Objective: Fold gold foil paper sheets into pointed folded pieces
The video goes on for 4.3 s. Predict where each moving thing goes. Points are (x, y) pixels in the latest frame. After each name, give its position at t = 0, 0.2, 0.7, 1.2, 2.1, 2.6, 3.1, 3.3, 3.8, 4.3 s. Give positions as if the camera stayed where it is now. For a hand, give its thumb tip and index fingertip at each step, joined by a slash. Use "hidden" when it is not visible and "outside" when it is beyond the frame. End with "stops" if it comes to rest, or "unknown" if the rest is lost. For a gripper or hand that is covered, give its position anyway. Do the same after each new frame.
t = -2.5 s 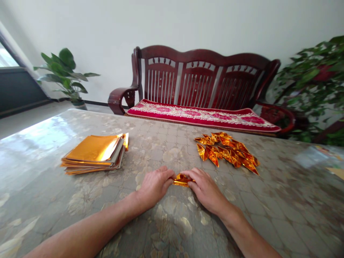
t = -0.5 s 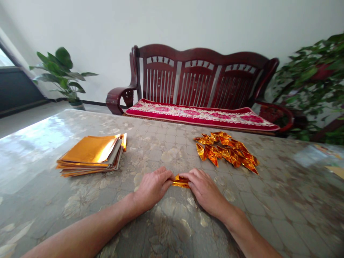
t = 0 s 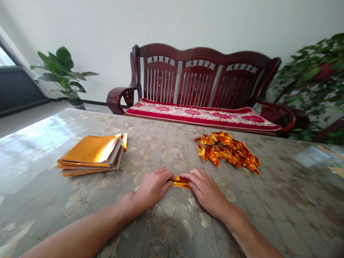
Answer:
left hand: (171, 181)/(174, 183) (171, 181)/(174, 183) (171, 181)/(174, 182) (170, 181)/(174, 178) (176, 190)/(178, 187) (172, 187)/(177, 184) (172, 183)/(178, 179) (174, 184)/(178, 178) (174, 180)/(177, 176) (170, 180)/(176, 177)
right hand: (189, 181)/(180, 176) (190, 181)/(180, 177) (189, 181)/(180, 175) (189, 181)/(181, 174) (187, 184)/(181, 186) (185, 185)/(182, 184) (185, 184)/(182, 184) (185, 183)/(182, 184) (188, 181)/(187, 185) (188, 183)/(187, 185)

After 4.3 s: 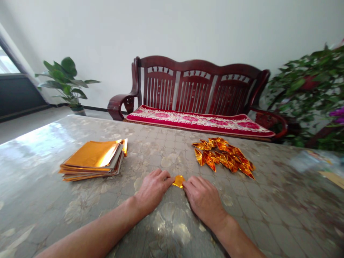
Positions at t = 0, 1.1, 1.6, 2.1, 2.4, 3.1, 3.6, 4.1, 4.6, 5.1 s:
small folded gold foil paper: (178, 182) (178, 181) (179, 181) (178, 183) (176, 175) (177, 185) (175, 192) (174, 194) stops
left hand: (169, 184)/(174, 182) (171, 184)/(173, 182) (172, 184)/(174, 183) (171, 181)/(171, 180) (166, 174)/(168, 178) (177, 185)/(179, 184) (177, 184)/(176, 194) (177, 183)/(176, 191) (178, 183)/(178, 192) (176, 185)/(175, 193)
right hand: (186, 187)/(185, 190) (190, 189)/(185, 189) (188, 187)/(184, 189) (191, 182)/(183, 179) (185, 184)/(185, 170) (185, 179)/(188, 190) (183, 180)/(185, 188) (189, 173)/(183, 176) (181, 180)/(177, 184) (180, 181)/(176, 183)

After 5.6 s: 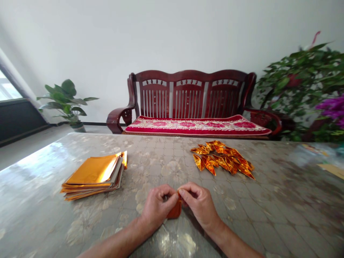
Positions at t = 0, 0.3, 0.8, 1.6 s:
right hand: (180, 190)/(179, 195) (182, 190)/(180, 196) (179, 193)/(176, 196) (177, 197)/(178, 196)

